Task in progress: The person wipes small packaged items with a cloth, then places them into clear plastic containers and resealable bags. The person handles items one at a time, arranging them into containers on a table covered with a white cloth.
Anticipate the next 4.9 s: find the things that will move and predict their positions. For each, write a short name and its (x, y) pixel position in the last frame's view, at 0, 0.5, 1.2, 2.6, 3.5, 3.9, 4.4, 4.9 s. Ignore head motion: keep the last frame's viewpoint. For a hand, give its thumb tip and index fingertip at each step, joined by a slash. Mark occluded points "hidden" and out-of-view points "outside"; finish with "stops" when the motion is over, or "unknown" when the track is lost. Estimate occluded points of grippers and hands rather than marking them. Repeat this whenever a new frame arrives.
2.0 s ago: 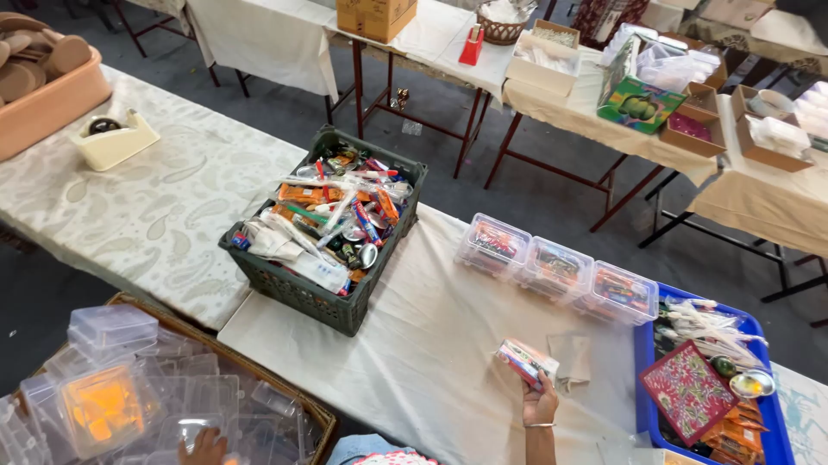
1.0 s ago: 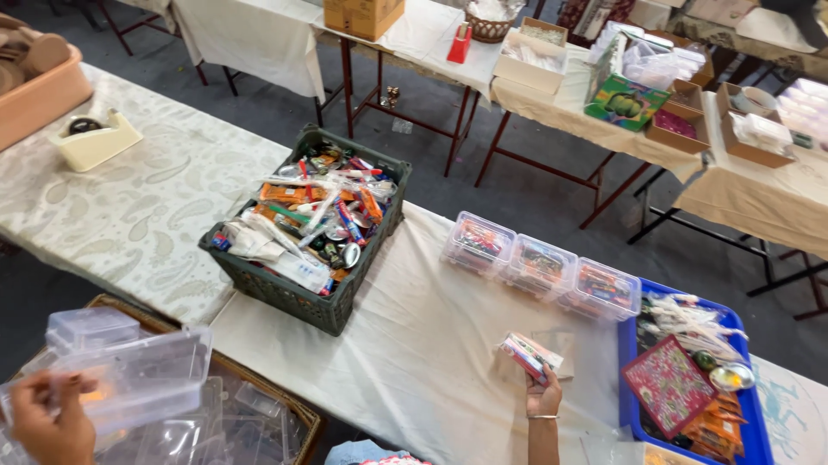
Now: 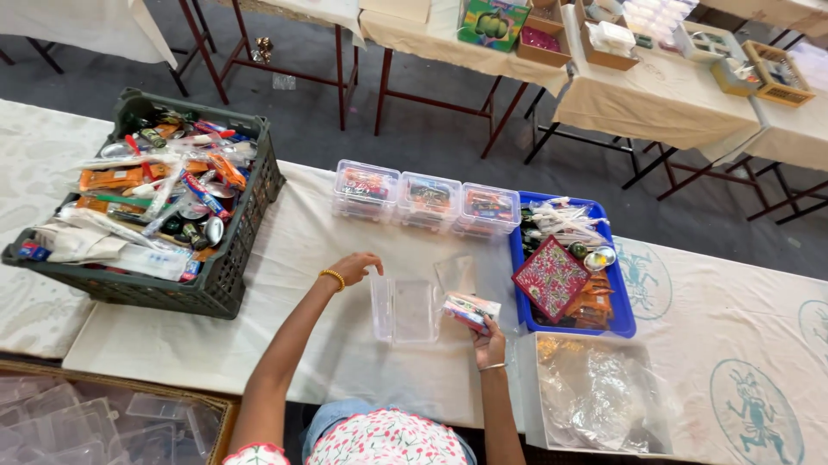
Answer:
bundle of small packaged toiletries: (471, 310) (431, 303) (395, 322) (394, 320) (391, 315) hidden hidden hidden
clear hinged plastic container: (408, 310) (397, 312) (389, 319) (391, 318) (391, 313) (406, 305) (397, 300) (406, 291)
left hand: (366, 275)/(377, 275) (356, 320)/(347, 297) (348, 284)/(355, 267) (349, 284)/(356, 267) (383, 266)/(397, 257) (390, 316)/(400, 304) (363, 327)/(393, 310) (383, 294)/(390, 275)
right hand: (487, 315)/(484, 308) (446, 298)/(443, 294) (411, 310)/(409, 313) (405, 337)/(412, 310) (411, 338)/(415, 330) (448, 319)/(454, 315) (417, 325)/(412, 311) (421, 306)/(429, 283)

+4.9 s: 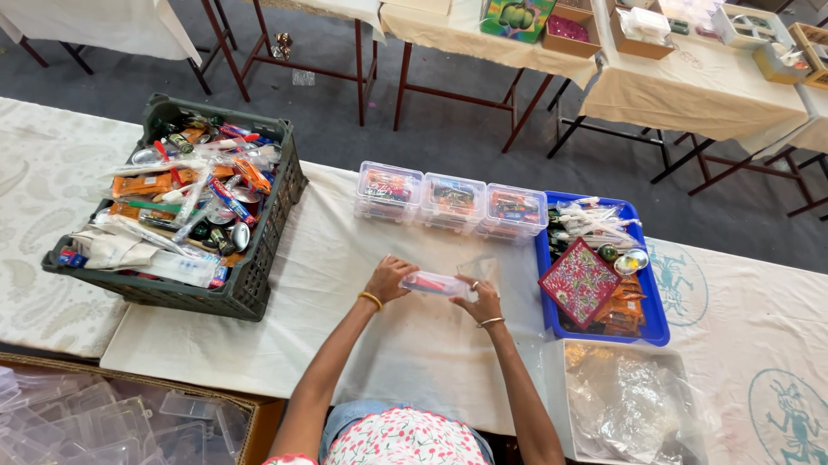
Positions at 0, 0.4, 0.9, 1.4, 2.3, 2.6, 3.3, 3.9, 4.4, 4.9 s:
clear hinged plastic container: (435, 284) (443, 283) (444, 284) (440, 287) (439, 299) (428, 312) (333, 238) (321, 221) (334, 204) (329, 190)
left hand: (411, 287)/(419, 268) (432, 284)/(427, 256) (439, 290)/(424, 253) (438, 281)/(411, 247) (437, 282)/(424, 273) (415, 317)/(421, 275) (341, 259)/(338, 248) (340, 251)/(309, 221) (349, 235)/(323, 203) (285, 183)/(286, 165)
right hand: (450, 299)/(458, 276) (465, 289)/(474, 263) (463, 287)/(470, 267) (464, 283)/(470, 265) (467, 284)/(469, 275) (440, 303)/(453, 269) (417, 303)/(424, 285) (433, 320)/(436, 311) (425, 336)/(426, 330) (414, 344)/(416, 337)

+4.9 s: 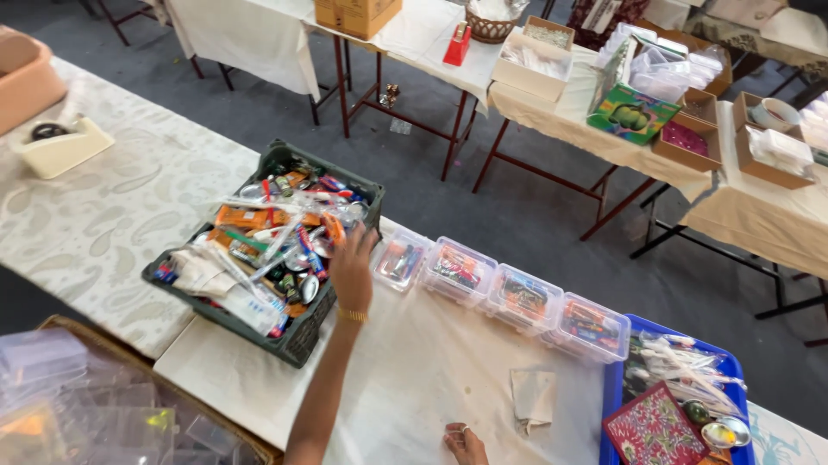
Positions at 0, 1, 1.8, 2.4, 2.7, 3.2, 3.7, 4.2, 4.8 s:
off-white wiping cloth: (532, 397) (532, 397) (532, 397) (532, 397) (532, 397) (532, 397) (532, 397) (534, 387) (486, 368)
orange sachet: (334, 232) (451, 373) (458, 391) (454, 401) (457, 401) (473, 403) (460, 411) (465, 433) (465, 433)
small blue and red toothpaste box: hidden (318, 250) (311, 244) (403, 386) (440, 416) (464, 416) (469, 413) (479, 443) (479, 443)
small dark green bottle: hidden (297, 281) (297, 281) (297, 281) (297, 281) (296, 284) (295, 287) (294, 290) (465, 363)
left hand: (364, 248)/(370, 232) (449, 352)/(454, 346) (342, 222)/(341, 221) (410, 371)/(407, 355) (439, 385)/(436, 351) (332, 283)/(328, 273) (308, 281)/(300, 271) (295, 303)/(283, 289) (459, 369)/(464, 362)
right hand: (445, 434)/(448, 426) (442, 370)/(442, 357) (452, 384)/(452, 385) (431, 395)/(453, 378) (431, 405)/(446, 388) (465, 407)/(480, 387) (456, 407)/(478, 387) (520, 399)/(529, 378) (490, 378)/(481, 378)

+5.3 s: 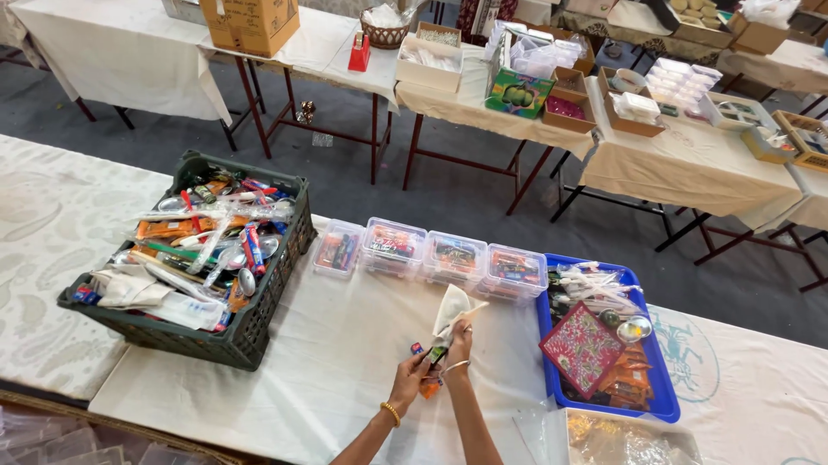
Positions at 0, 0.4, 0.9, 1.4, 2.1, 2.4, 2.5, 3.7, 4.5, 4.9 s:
off-white wiping cloth: (453, 311) (435, 319) (434, 316) (428, 329) (426, 334) (435, 330) (435, 328) (447, 330) (427, 350) (420, 357)
small dark green bottle: (436, 353) (419, 334) (435, 320) (442, 315) (420, 317) (435, 314) (435, 314) (446, 320) (397, 318) (362, 330)
left hand: (429, 357)/(436, 351) (422, 338)/(424, 339) (429, 341)/(437, 348) (423, 345)/(422, 341) (414, 318)/(430, 323) (416, 321)/(444, 327) (419, 321)/(443, 332) (441, 338)/(442, 326) (401, 316)/(399, 318) (364, 339)/(357, 329)
right hand: (463, 320)/(455, 319) (435, 326)/(438, 321) (440, 321)/(438, 311) (435, 331)/(435, 327) (427, 353)/(444, 327) (425, 338)/(449, 314) (426, 333)/(447, 309) (444, 329)/(457, 313) (426, 349)/(428, 343) (425, 366)/(429, 349)

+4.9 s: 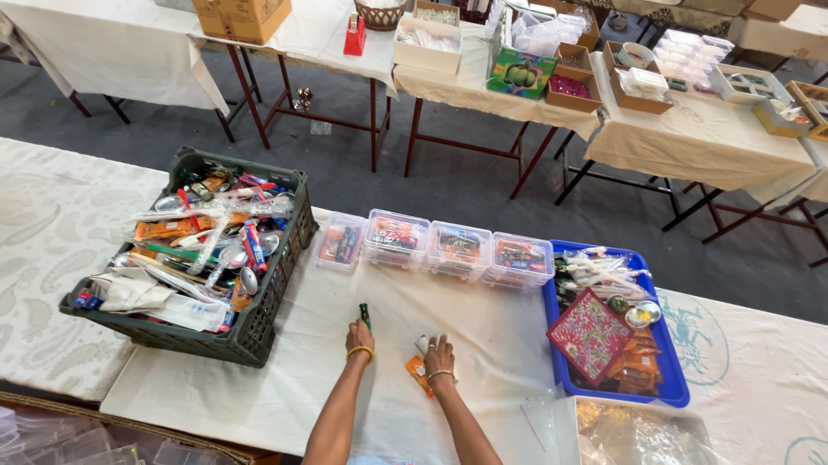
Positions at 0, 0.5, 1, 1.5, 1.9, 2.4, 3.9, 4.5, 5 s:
off-white wiping cloth: (424, 345) (450, 337) (473, 306) (449, 316) (462, 320) (461, 336) (427, 362) (436, 363) (465, 337)
orange sachet: (419, 373) (419, 373) (419, 373) (419, 373) (419, 373) (419, 373) (419, 373) (429, 353) (437, 337)
small blue and red toothpaste box: hidden (450, 317) (457, 341) (453, 314) (460, 332) (446, 328) (397, 313) (389, 331) (389, 331)
left hand: (368, 329)/(362, 319) (437, 337)/(440, 332) (459, 351)/(447, 353) (442, 325)/(451, 346) (451, 336)/(460, 357) (439, 324)/(446, 320) (403, 306)/(395, 311) (420, 342)/(415, 330) (436, 321)/(436, 315)
right hand: (430, 353)/(434, 336) (454, 316)/(456, 316) (471, 295)/(469, 305) (454, 303)/(443, 314) (472, 302)/(466, 305) (455, 321)/(453, 343) (420, 368)/(438, 342) (430, 370)/(438, 367) (466, 330)/(464, 340)

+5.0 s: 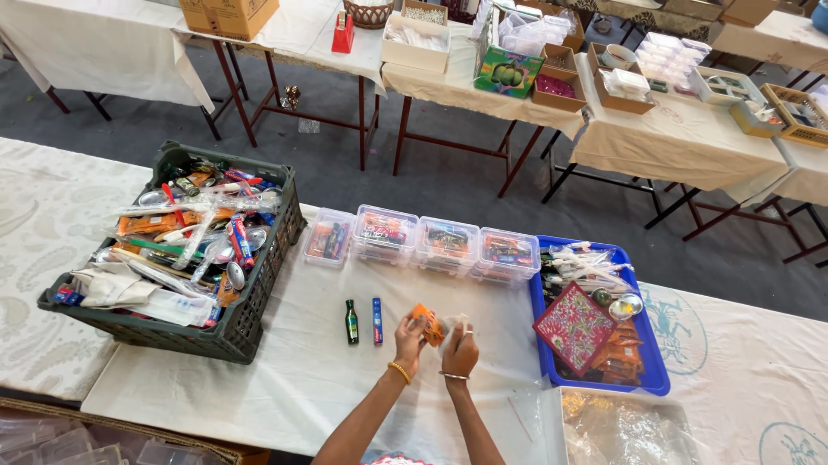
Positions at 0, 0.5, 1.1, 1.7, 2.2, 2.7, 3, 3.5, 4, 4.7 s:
off-white wiping cloth: (454, 331) (438, 315) (446, 331) (440, 322) (420, 322) (457, 308) (474, 301) (457, 311) (439, 319) (503, 354)
orange sachet: (426, 324) (426, 341) (436, 339) (445, 326) (448, 319) (450, 312) (461, 306) (460, 310) (459, 315) (390, 345)
left hand: (425, 315)/(425, 309) (413, 310)/(437, 320) (430, 343)/(434, 321) (432, 336)/(431, 324) (424, 328)/(423, 315) (447, 320)/(444, 302) (441, 300)/(447, 290) (442, 311)/(460, 325) (435, 318)/(425, 308) (399, 335)/(394, 324)
right hand: (454, 323)/(452, 334) (427, 327)/(438, 305) (453, 326)/(444, 325) (450, 329)/(438, 320) (431, 333)/(437, 318) (458, 303)/(461, 300) (494, 298)/(486, 288) (454, 309)/(465, 289) (452, 319)/(441, 313) (452, 324)/(471, 317)

